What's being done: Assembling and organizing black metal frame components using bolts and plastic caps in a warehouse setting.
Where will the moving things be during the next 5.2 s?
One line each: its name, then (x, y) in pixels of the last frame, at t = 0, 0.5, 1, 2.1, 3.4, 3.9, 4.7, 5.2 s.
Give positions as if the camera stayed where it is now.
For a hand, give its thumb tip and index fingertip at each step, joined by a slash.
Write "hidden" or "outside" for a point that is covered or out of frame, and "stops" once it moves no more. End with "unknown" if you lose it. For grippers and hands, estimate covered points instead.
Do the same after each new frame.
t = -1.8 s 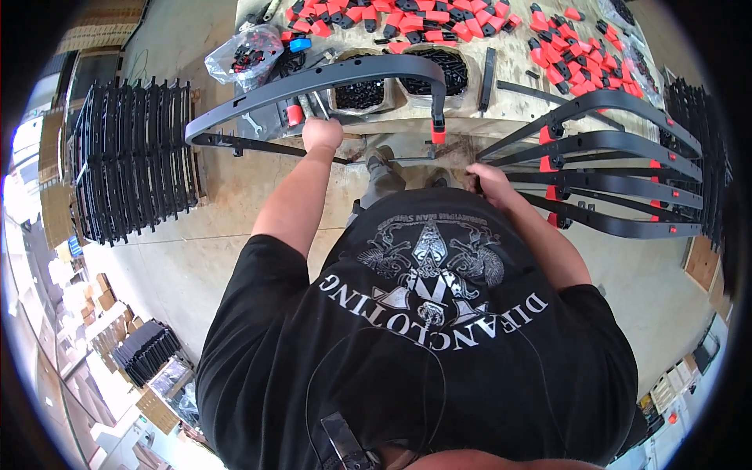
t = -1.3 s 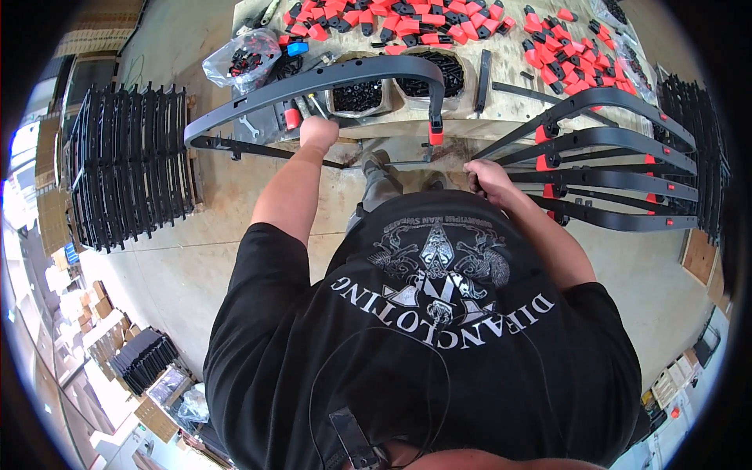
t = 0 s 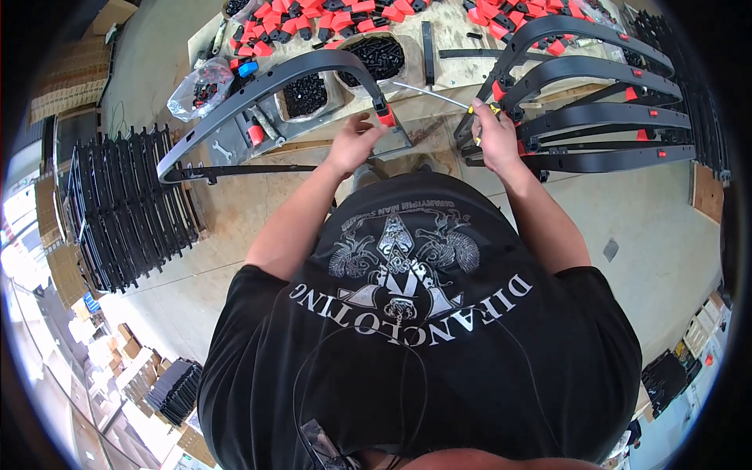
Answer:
yellow and black T-handle hex key: (456, 102) (447, 108) (436, 101) (419, 91) stops
left hand: (383, 126)/(368, 118) (401, 121)/(393, 131) stops
right hand: (473, 102)/(471, 116) (466, 103)/(471, 117) (452, 92)/(455, 102) (435, 73)/(437, 83) (433, 86)/(436, 96) (436, 89)/(435, 97) (435, 83)/(437, 93) (434, 78)/(436, 87)

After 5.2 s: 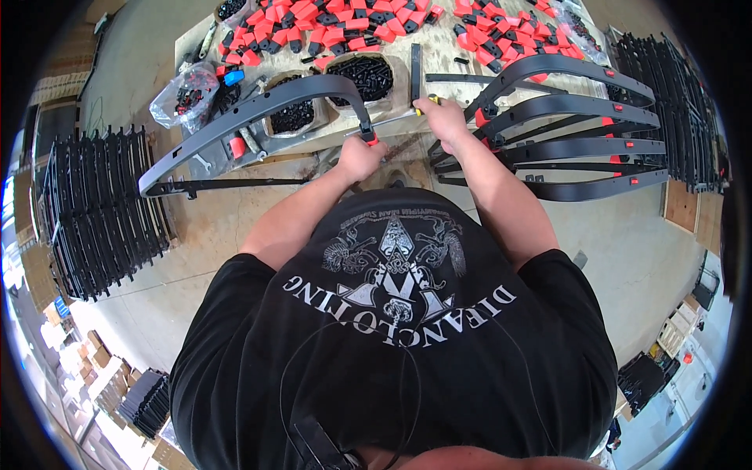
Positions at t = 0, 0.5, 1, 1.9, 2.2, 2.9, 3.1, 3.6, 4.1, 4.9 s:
yellow and black T-handle hex key: (401, 116) (450, 150) (378, 81) stops
right hand: (420, 102)/(421, 110) (472, 152)/(469, 175) (406, 65)/(410, 84) (387, 121)/(384, 123) (385, 122)/(379, 122) (378, 118)/(384, 134) (377, 116)/(383, 132) (374, 117)/(373, 131) (363, 142)/(390, 134) (366, 140)/(387, 133)

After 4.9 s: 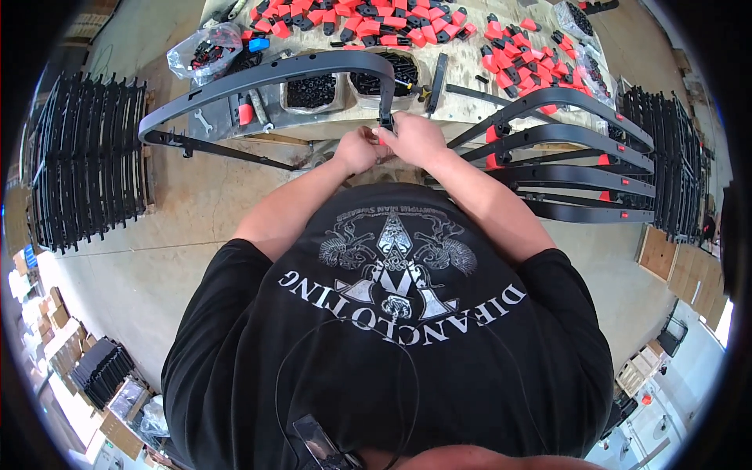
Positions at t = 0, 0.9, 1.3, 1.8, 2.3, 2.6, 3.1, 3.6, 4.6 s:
red and black plastic cap: (244, 112) (244, 112) (244, 112) (244, 112) (244, 112) (244, 112) (244, 112) (244, 112) (253, 151)
left hand: (391, 147)/(377, 140) (390, 157)/(393, 142) (380, 147)/(377, 135) (371, 112)/(371, 128) (372, 111)/(367, 129) (372, 117)/(367, 114) (365, 107)/(366, 121) (374, 117)/(372, 126) (246, 166)/(236, 148)
right hand: (381, 132)/(401, 130) (413, 117)/(384, 133) (389, 141)/(383, 144) (389, 120)/(397, 119) (388, 121)/(395, 120) (388, 121)/(395, 121) (388, 121)/(394, 120) (387, 119)/(397, 119) (248, 138)/(237, 147)

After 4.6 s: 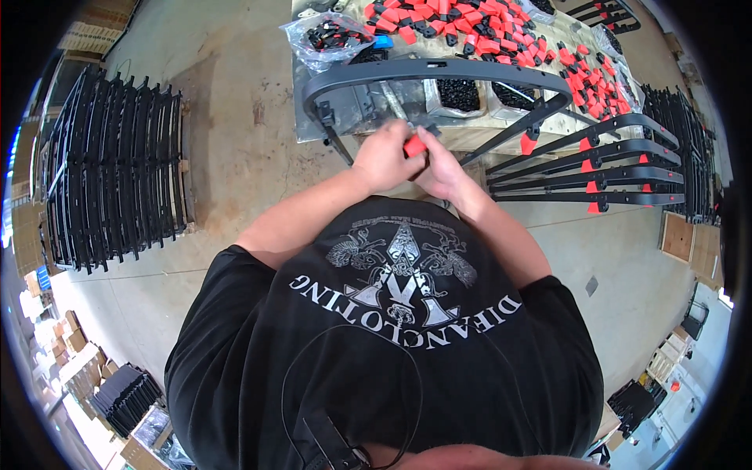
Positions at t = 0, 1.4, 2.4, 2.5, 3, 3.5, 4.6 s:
red and black plastic cap: (416, 143) (335, 152) (333, 158) (332, 157) (329, 143) stops
left hand: (421, 157)/(405, 137) (308, 142)/(315, 144) (319, 163)/(312, 143) (320, 164)/(313, 141) (334, 171)/(332, 153) (346, 171)/(339, 161) (325, 142)/(316, 150)
right hand: (421, 128)/(401, 137) (322, 172)/(330, 160) (334, 161)/(331, 156) (335, 160)/(332, 155) (355, 129)/(343, 144) (351, 153)/(343, 160) (337, 139)/(338, 141)

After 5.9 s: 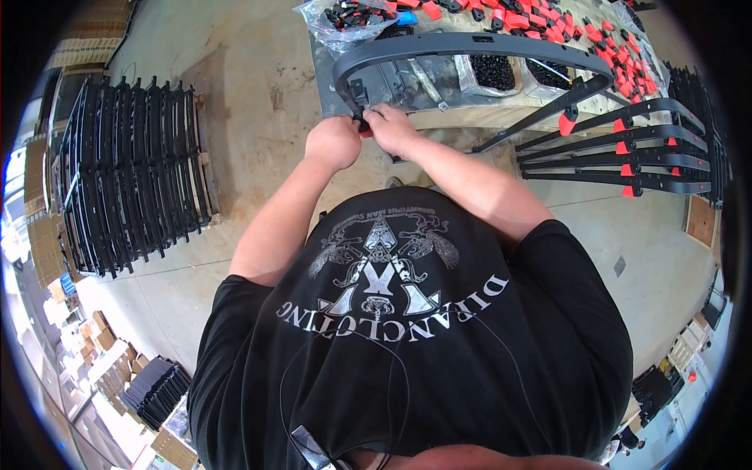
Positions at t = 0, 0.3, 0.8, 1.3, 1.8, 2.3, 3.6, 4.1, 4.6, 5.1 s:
yellow and black T-handle hex key: (557, 74) (557, 74) (557, 74) (557, 74) (570, 81) (690, 108) (341, 145) (336, 156) stops
metal ratchet wrench: (425, 82) (425, 82) (424, 77) (517, 154) (579, 82) (707, 152) (464, 173) (450, 175) (377, 133) (369, 148)
left hand: (355, 124)/(350, 135) (356, 123)/(349, 133) (356, 123)/(348, 130) (353, 126)/(345, 130) (344, 128)/(348, 140) (400, 164)/(393, 162) (330, 119)/(335, 119) (331, 118)/(323, 113) (339, 116)/(338, 120) (344, 113)/(338, 122)
right hand: (367, 107)/(368, 115) (369, 107)/(371, 114) (423, 92)/(433, 80) (504, 151)/(505, 155) (572, 80)/(568, 86) (684, 116)/(688, 111) (463, 185)/(470, 171) (445, 185)/(453, 181) (373, 137)/(384, 126) (359, 134)/(358, 142)

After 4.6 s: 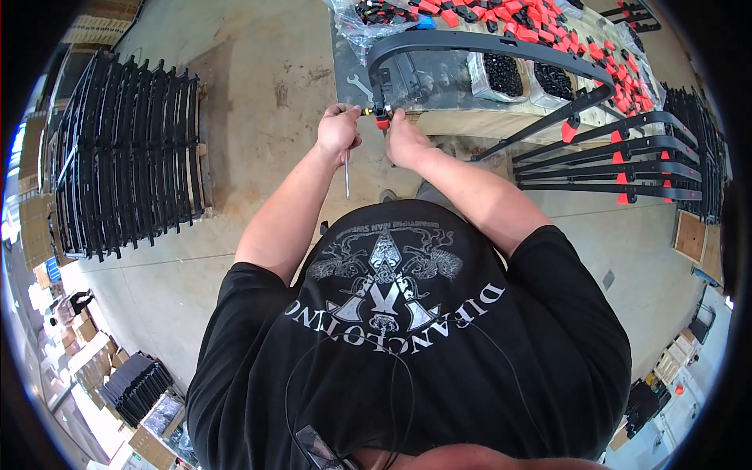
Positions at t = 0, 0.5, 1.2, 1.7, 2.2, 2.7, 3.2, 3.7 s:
metal ratchet wrench: (392, 127) (387, 139) (394, 150) (390, 150) (393, 131) (398, 153) (394, 134) (395, 152)
right hand: (388, 131)/(398, 122) (377, 125)/(374, 132) (383, 135)/(382, 140) (378, 136)/(378, 144) (382, 143)/(384, 146) (380, 142)/(382, 147) (384, 140)/(390, 141) (380, 141)/(389, 148)

